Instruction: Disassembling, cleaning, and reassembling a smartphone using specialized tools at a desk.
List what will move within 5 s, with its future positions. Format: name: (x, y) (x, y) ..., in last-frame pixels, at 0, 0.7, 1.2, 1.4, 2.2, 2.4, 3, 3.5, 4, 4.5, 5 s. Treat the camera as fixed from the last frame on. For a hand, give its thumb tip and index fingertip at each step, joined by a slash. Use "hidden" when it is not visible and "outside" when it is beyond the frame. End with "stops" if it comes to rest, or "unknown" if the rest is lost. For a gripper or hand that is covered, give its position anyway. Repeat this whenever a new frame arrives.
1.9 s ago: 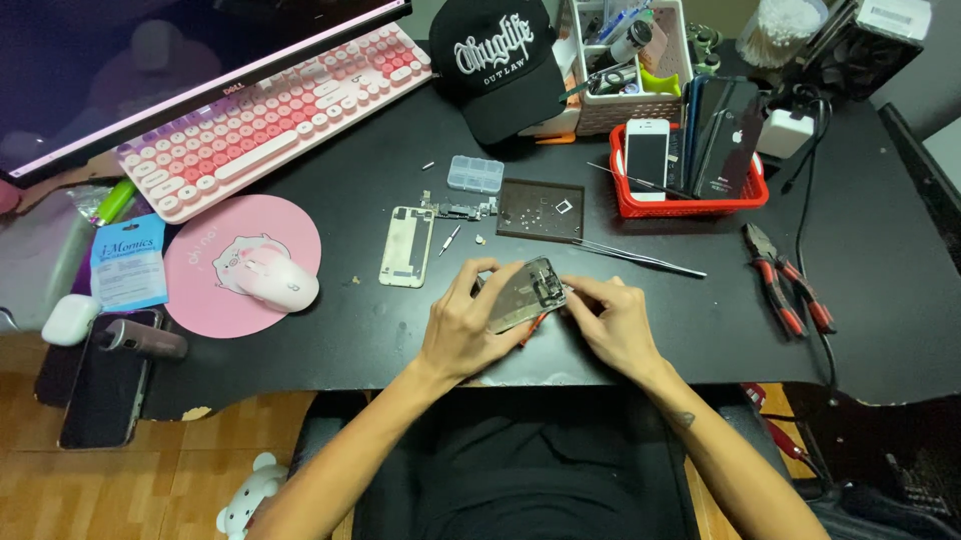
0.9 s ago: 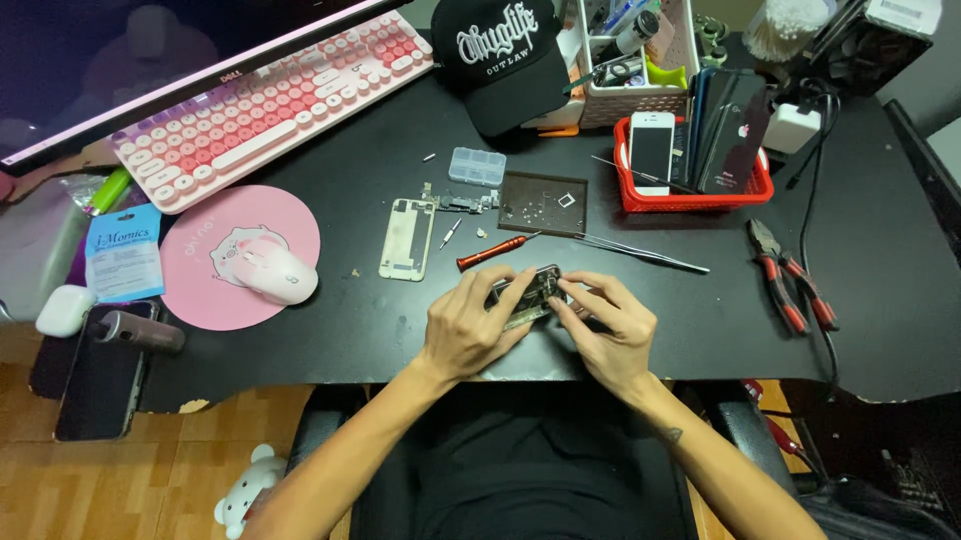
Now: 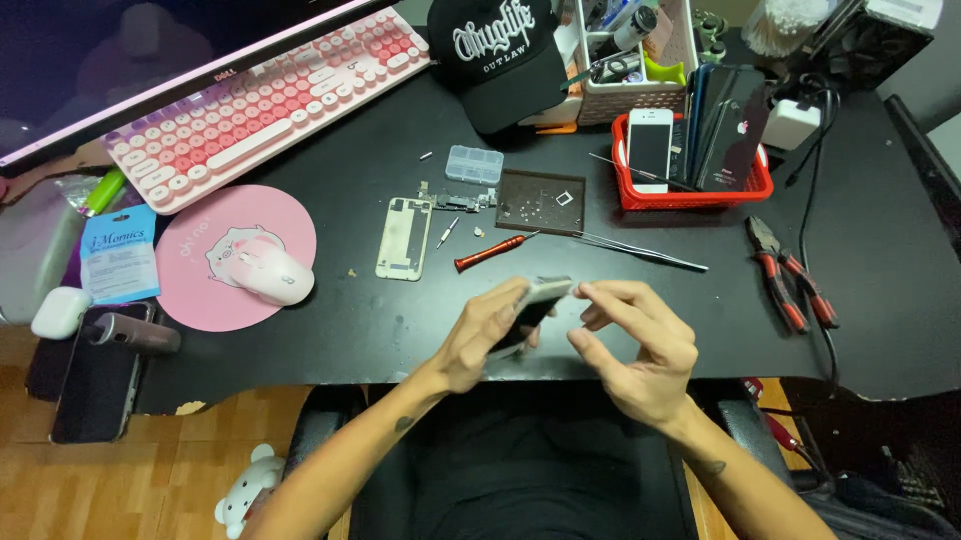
metal phone frame with dark display: (526, 312) (550, 331) (552, 333) (552, 333) (549, 335) (546, 332) (558, 357) (563, 357) (560, 361) (565, 386) (566, 397)
left hand: (518, 310)/(551, 330) (558, 339)/(575, 311) (576, 349)/(567, 304) (580, 352)/(566, 304) (582, 368)/(551, 290) (579, 363)/(546, 284) (592, 399)/(570, 308) (595, 401)/(573, 312) (592, 410)/(571, 314) (584, 437)/(579, 333) (578, 445)/(575, 343)
right hand: (573, 328)/(583, 291) (575, 331)/(583, 298) (580, 327)/(579, 299) (581, 332)/(579, 300) (589, 361)/(593, 284) (592, 358)/(595, 282) (592, 407)/(620, 302) (601, 405)/(618, 309) (610, 401)/(621, 317) (610, 432)/(629, 360) (613, 449)/(646, 382)

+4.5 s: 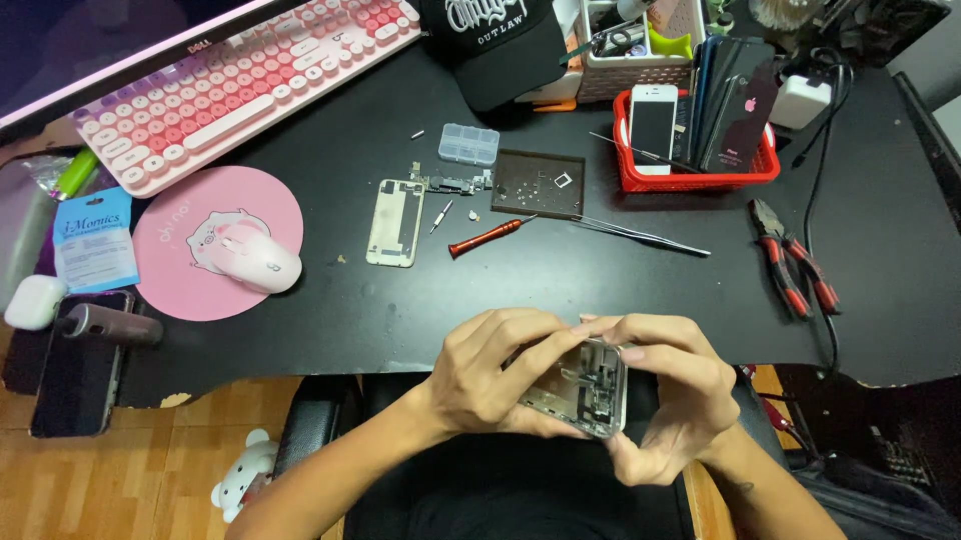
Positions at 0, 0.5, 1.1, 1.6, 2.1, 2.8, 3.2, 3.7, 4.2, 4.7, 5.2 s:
metal phone frame with dark display: (565, 382) (566, 393) (560, 398) (564, 400) (567, 399) (560, 389) (495, 319) (466, 297) (510, 309) (501, 293) (493, 281)
white phone front panel: hidden hidden hidden hidden hidden (606, 367) (594, 356) (613, 388) (595, 327) (582, 305) (570, 301)
left hand: (584, 435)/(580, 326) (578, 444)/(576, 338) (570, 453)/(567, 338) (586, 441)/(575, 340) (574, 441)/(579, 350) (580, 428)/(573, 340) (499, 402)/(507, 272) (419, 258)/(519, 254) (476, 263)/(550, 277) (475, 255)/(540, 258) (466, 247)/(530, 244)
right hand: (611, 430)/(633, 355) (614, 447)/(650, 379) (598, 447)/(595, 348) (589, 458)/(602, 351) (608, 444)/(606, 351) (608, 422)/(616, 339) (650, 413)/(636, 304) (702, 375)/(600, 295) (648, 278)/(562, 254) (620, 252)/(550, 248) (606, 256)/(554, 246)

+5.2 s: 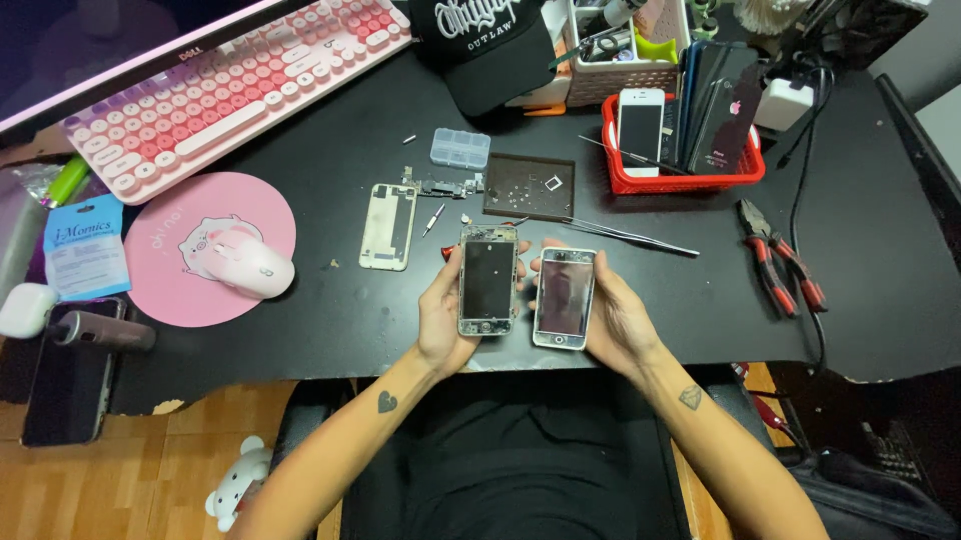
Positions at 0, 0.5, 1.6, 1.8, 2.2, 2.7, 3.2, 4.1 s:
metal phone frame with dark display: (486, 280) (486, 281) (527, 361) (542, 387) (555, 439) (556, 429) (558, 415) (574, 424)
white phone front panel: (563, 299) (594, 272) (599, 271) (609, 268) stops
left hand: (459, 247)/(523, 243) (458, 247)/(519, 238) (501, 325)/(571, 308) (515, 363)/(590, 334) (513, 413)/(607, 396) (516, 394)/(581, 377) (528, 378)/(604, 372) (572, 396)/(588, 405)
right hand: (598, 254)/(547, 244) (619, 228)/(593, 213) (566, 281)/(558, 247) (604, 318)/(570, 297) (620, 386)/(595, 359) (620, 370)/(591, 356) (616, 349)/(593, 345) (579, 361)/(640, 380)

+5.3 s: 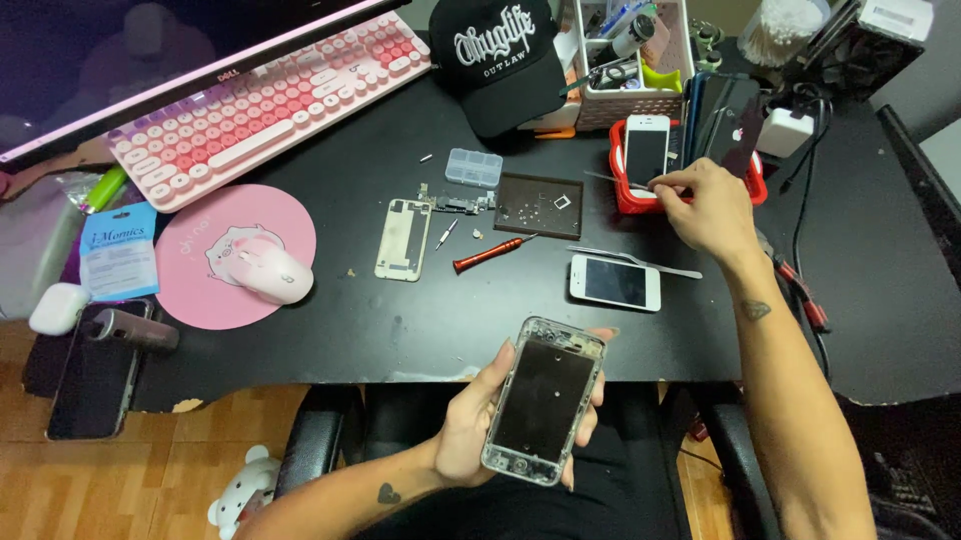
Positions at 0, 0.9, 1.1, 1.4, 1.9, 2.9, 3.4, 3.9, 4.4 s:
metal phone frame with dark display: (544, 401) (530, 406) (530, 410) (530, 388) (529, 363) (528, 367) (522, 364) (523, 365) (528, 377)
thin black-handled blade tool: (643, 186) (699, 300) (727, 356) (651, 368) (637, 339) (627, 360) (618, 376) (624, 385) (612, 401)
left hand: (512, 341)/(611, 331) (479, 350)/(584, 324) (476, 356)/(581, 326) (479, 337)/(569, 302) (483, 310)/(565, 287) (483, 315)/(570, 290) (473, 312)/(562, 289) (476, 312)/(561, 289) (483, 334)/(571, 307)
right hand: (662, 189)/(653, 186) (704, 192)/(707, 192) (686, 345)/(691, 342) (650, 367)/(650, 357) (629, 337)/(632, 334) (618, 359)/(621, 348) (608, 374)/(612, 364) (615, 381)/(619, 372) (618, 403)/(611, 392)

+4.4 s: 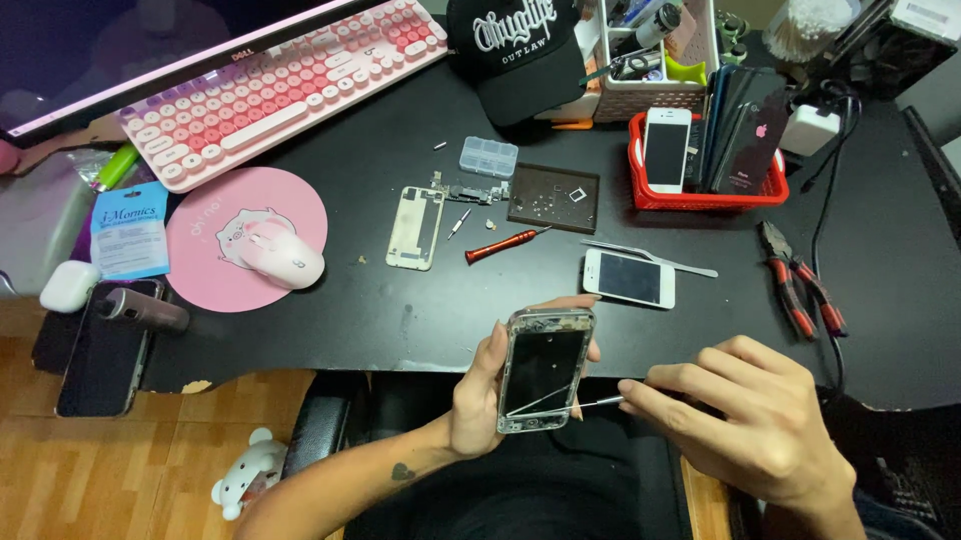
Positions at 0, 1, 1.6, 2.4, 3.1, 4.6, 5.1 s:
metal phone frame with dark display: (544, 370) (530, 358) (508, 312) (509, 334) (521, 367) (523, 371) (530, 374)
thin black-handled blade tool: (634, 397) (682, 383) (666, 300) (628, 409) (598, 415) (634, 419) (638, 428)
left hand: (499, 325)/(588, 301) (486, 342)/(561, 296) (562, 347)/(489, 304) (548, 395)/(469, 324) (557, 434)/(480, 356) (563, 444)/(494, 363) (570, 444)/(506, 369)
right hand: (635, 400)/(628, 388) (705, 387)/(682, 376) (641, 304)/(645, 290) (621, 431)/(628, 402) (594, 441)/(596, 415) (645, 443)/(632, 417) (649, 458)/(639, 428)

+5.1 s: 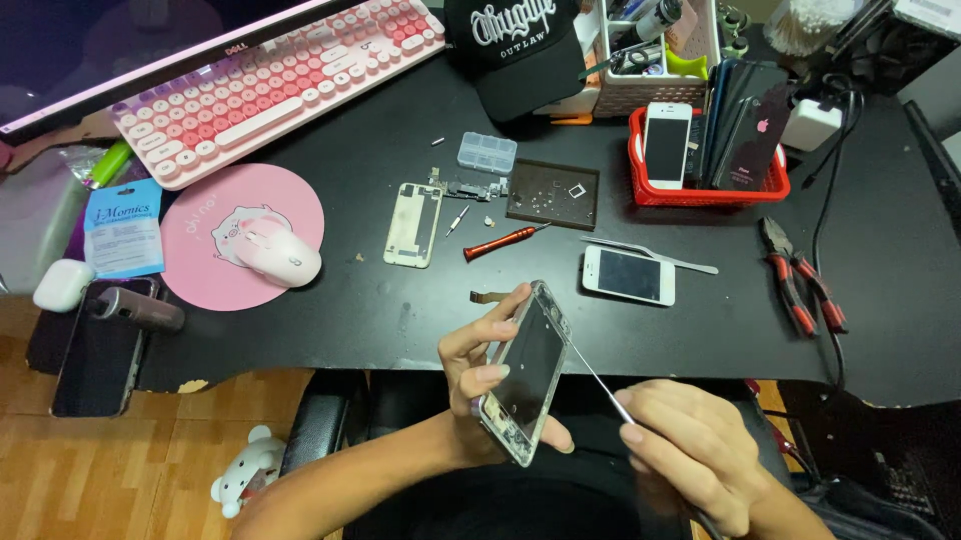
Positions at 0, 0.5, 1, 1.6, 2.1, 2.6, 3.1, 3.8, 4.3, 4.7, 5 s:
metal phone frame with dark display: (524, 372) (527, 371) (532, 374) (533, 374) (533, 371) (530, 368) (533, 367) (538, 367) (548, 376) (546, 372) (541, 371)
thin black-handled blade tool: (634, 426) (643, 426) (640, 426) (639, 431) (647, 433) (663, 450) (638, 425) (688, 408) (730, 343) (721, 351) (717, 355)
left hand: (565, 442)/(499, 368) (569, 445)/(510, 370) (571, 444)/(516, 374) (573, 446)/(517, 373) (574, 444)/(514, 370) (572, 440)/(515, 366) (574, 438)/(518, 363) (578, 439)/(526, 364) (587, 449)/(544, 369) (585, 439)/(537, 368) (580, 443)/(530, 365)
right hand: (644, 456)/(634, 426) (649, 460)/(643, 431) (643, 451)/(639, 426) (646, 467)/(640, 437) (663, 473)/(651, 443) (670, 472)/(657, 445) (650, 450)/(638, 422) (721, 443)/(691, 419) (731, 344)/(704, 336) (719, 354)/(692, 342) (718, 358)/(693, 345)

